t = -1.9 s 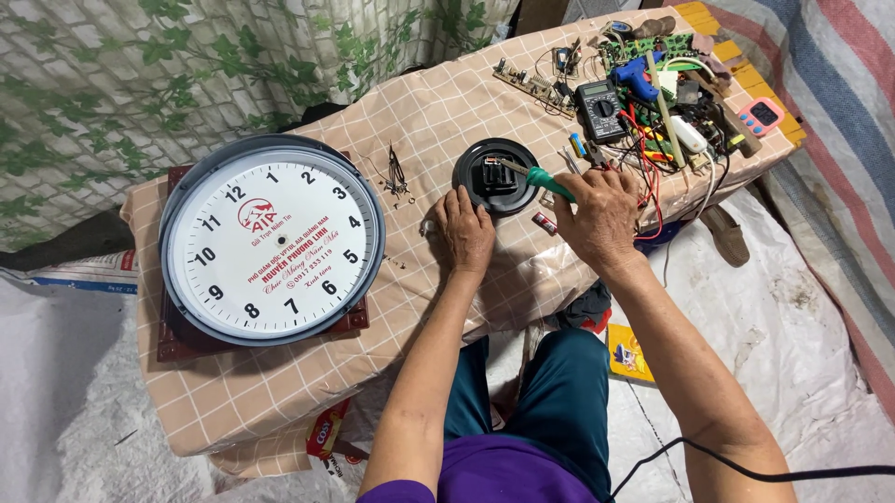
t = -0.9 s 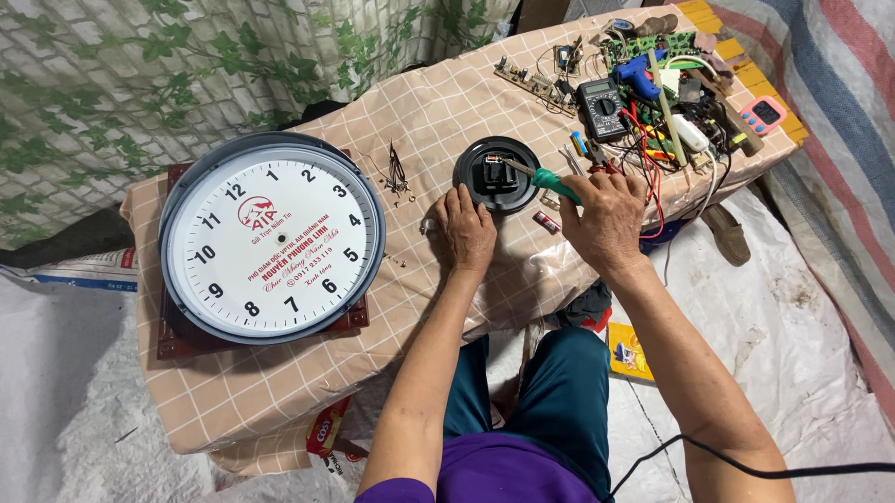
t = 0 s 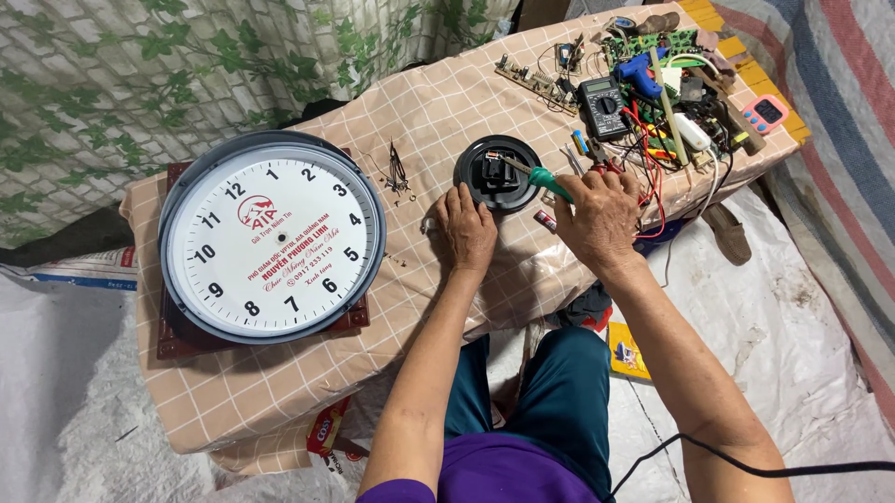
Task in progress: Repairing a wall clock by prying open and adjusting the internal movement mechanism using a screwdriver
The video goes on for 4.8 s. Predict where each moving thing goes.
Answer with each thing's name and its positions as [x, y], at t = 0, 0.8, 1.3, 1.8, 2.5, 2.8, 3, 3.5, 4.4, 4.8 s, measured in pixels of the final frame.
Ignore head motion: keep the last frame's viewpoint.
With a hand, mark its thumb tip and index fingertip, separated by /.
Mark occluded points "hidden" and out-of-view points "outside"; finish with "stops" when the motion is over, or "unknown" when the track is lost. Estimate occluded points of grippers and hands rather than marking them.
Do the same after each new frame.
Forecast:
left hand: [481, 204]/[463, 183] [499, 205]/[484, 173] [500, 205]/[486, 174] stops
right hand: [558, 195]/[560, 181] [560, 194]/[560, 181] [550, 194]/[550, 178] [552, 197]/[551, 182] [547, 202]/[546, 187] [543, 201]/[543, 187] [541, 201]/[540, 189] [548, 204]/[549, 191] [558, 210]/[560, 195] [558, 209]/[561, 194]

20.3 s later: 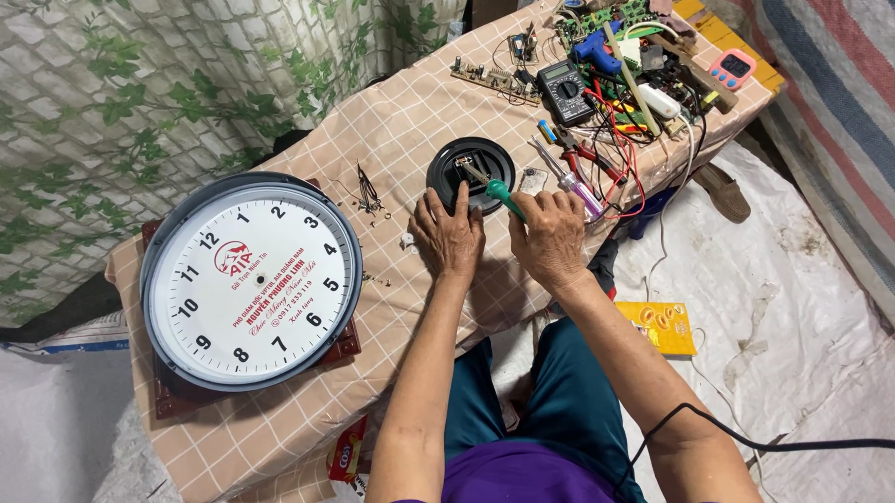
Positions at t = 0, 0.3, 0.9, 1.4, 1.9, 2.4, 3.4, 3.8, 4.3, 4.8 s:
green-handled soldering iron: [501, 193] [501, 189] [503, 190] [503, 191] [502, 192] [505, 191] [639, 109] [630, 63] [625, 52] [627, 56]
right hand: [514, 212]/[513, 200] [516, 209]/[515, 195] [518, 213]/[516, 199] [516, 214]/[515, 200] [515, 214]/[514, 200] [519, 211]/[519, 200] [640, 130]/[650, 117] [631, 84]/[642, 66] stops

